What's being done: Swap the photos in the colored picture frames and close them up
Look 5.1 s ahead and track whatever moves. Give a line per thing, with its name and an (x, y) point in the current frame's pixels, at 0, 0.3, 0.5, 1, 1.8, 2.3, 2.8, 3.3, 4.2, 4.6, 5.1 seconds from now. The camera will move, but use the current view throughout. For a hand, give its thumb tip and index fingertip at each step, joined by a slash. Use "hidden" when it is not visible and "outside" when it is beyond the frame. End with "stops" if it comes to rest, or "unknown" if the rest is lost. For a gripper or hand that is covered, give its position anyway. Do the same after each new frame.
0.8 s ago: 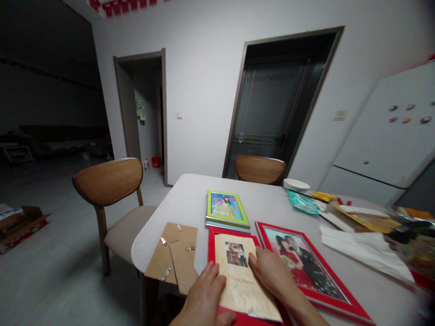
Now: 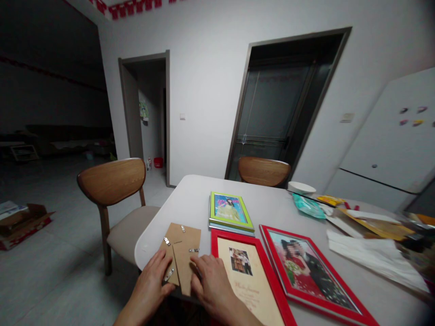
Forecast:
red picture frame: (247, 276) (247, 276) (247, 276) (247, 276) (239, 274) stops
larger brown backing board: (178, 254) (182, 255) (182, 255) (235, 266) (239, 270) stops
left hand: (167, 285)/(171, 258) (171, 283)/(175, 256) (167, 285)/(171, 258) (227, 308)/(222, 270) outside/(232, 290) outside/(230, 302) outside/(227, 302) outside/(230, 297) outside/(231, 292) outside/(228, 297) outside/(236, 297)
right hand: (193, 275)/(190, 263) (185, 279)/(187, 256) (182, 291)/(185, 263) (260, 297)/(243, 271) (249, 299)/(240, 293) (245, 315)/(238, 316) (255, 270)/(250, 270) (257, 268)/(254, 275) (219, 259)/(220, 270) (228, 239)/(227, 242) (230, 232)/(231, 238)

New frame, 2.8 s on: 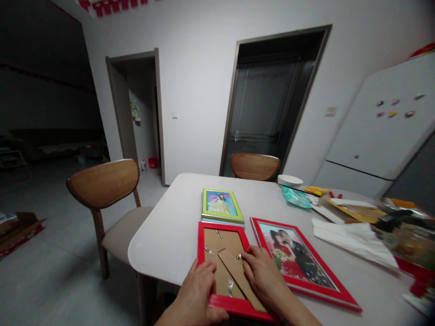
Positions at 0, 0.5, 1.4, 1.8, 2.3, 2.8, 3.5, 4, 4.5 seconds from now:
red picture frame: (230, 265) (230, 265) (230, 265) (230, 265) (230, 265) (233, 235) (292, 245) (292, 251) (299, 255)
wedding photo with beige insert: hidden hidden hidden hidden hidden hidden (292, 243) (289, 247) (299, 254)
larger brown backing board: (228, 261) (228, 261) (228, 261) (228, 261) (228, 261) (228, 231) hidden hidden hidden
left hand: (226, 325)/(218, 292) (228, 324)/(221, 287) outside/(221, 282) outside/(219, 287) (231, 319)/(227, 287) (231, 279)/(228, 266) (275, 273)/(271, 251) (262, 275)/(253, 250) (218, 247)/(215, 231)
right hand: (244, 260)/(240, 260) (245, 258)/(243, 265) (211, 253)/(212, 262) (219, 233)/(219, 236) (221, 226)/(222, 231) (249, 246)/(240, 246) (308, 238)/(305, 230) (288, 236)/(283, 227) (227, 225)/(223, 217)

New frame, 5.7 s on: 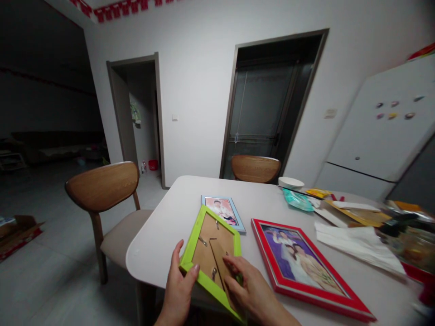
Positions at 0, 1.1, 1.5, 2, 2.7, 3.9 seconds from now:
lime green picture frame: (214, 258) (228, 270) stops
smaller brown backing board: (215, 254) (225, 267) (225, 267) (225, 267) (225, 267) (226, 263)
left hand: (197, 261)/(186, 242) outside/(208, 277) outside/(209, 281) outside/(208, 295) outside/(208, 296) outside/(208, 289)
right hand: (230, 278)/(223, 257) (236, 302)/(226, 295) (223, 278)/(219, 275) (211, 254)/(209, 255) (218, 247)/(212, 245) (233, 280)/(229, 263)

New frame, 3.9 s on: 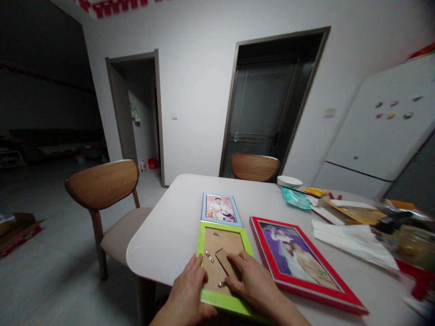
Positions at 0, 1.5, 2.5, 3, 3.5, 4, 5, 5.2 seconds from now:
lime green picture frame: (227, 264) (229, 268) (226, 263) (224, 266) (216, 269) stops
blue portrait photo with beige insert: hidden (227, 265) (186, 248) (180, 230) (206, 230) (240, 259) (227, 256) (227, 254)
smaller brown backing board: (225, 259) (176, 256) (151, 255) stops
left hand: (211, 321)/(207, 284) (167, 256)/(167, 242) (204, 290)/(200, 253) (182, 241)/(191, 228) (189, 235)/(189, 224) (211, 272)/(207, 251) (215, 296)/(228, 261) (214, 279)/(228, 255)
right hand: (232, 276)/(228, 260) (254, 264)/(249, 243) (247, 255)/(245, 234) (251, 263)/(245, 246) (231, 249)/(223, 249) (253, 242)/(248, 235) (241, 236)/(235, 232) (241, 232)/(235, 227)

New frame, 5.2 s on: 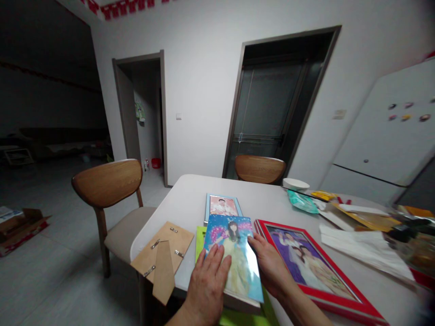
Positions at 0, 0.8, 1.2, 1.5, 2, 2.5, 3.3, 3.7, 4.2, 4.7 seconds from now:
blue portrait photo with beige insert: (232, 256) (241, 268) (230, 266) (228, 268) (232, 266) (232, 266) hidden hidden hidden hidden
smaller brown backing board: (163, 254) (163, 254) (163, 254) (163, 254) (169, 251) (175, 250) (225, 259) stops
left hand: (219, 281)/(232, 257) (214, 290)/(203, 254) (221, 315)/(212, 260) (214, 306)/(209, 260) (167, 313)/(164, 262) (162, 276)/(165, 251) (225, 301)/(223, 277) (224, 319)/(222, 290) (223, 313)/(222, 280) (222, 310)/(222, 287)
right hand: (246, 233)/(240, 229) (254, 247)/(246, 238) (238, 242)/(231, 240) (237, 246)/(239, 246) (181, 267)/(182, 255) (190, 274)/(181, 251) (244, 287)/(231, 269) (245, 256)/(239, 256) (249, 259)/(245, 263) (214, 256)/(212, 262)

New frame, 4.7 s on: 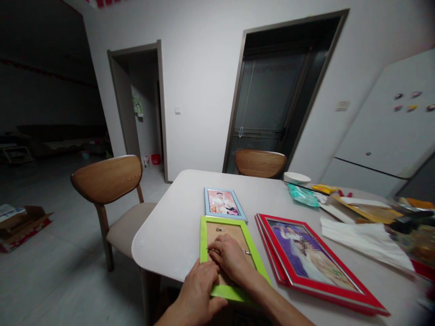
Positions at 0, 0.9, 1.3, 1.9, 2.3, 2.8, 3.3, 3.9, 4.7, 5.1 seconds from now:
lime green picture frame: (230, 257) (230, 257) (230, 257) (230, 257) (230, 257) (235, 257) (238, 259) (286, 246) (339, 247) (323, 241)
blue portrait photo with beige insert: hidden hidden hidden hidden hidden hidden hidden hidden (327, 242) (318, 238)
left hand: (223, 302)/(223, 280) (222, 307)/(223, 280) (221, 309)/(222, 276) (219, 308)/(221, 280) (217, 302)/(221, 274) (214, 299)/(221, 271) (218, 304)/(223, 283) (272, 281)/(259, 269) (312, 267)/(288, 241) (302, 271)/(283, 235)
right hand: (214, 250)/(213, 256) (218, 239)/(217, 243) (218, 228)/(219, 232) (222, 248)/(219, 251) (235, 285)/(228, 290) (234, 279)/(227, 285) (247, 293)/(232, 288) (259, 264)/(240, 258) (341, 236)/(337, 229) (354, 264)/(342, 251)

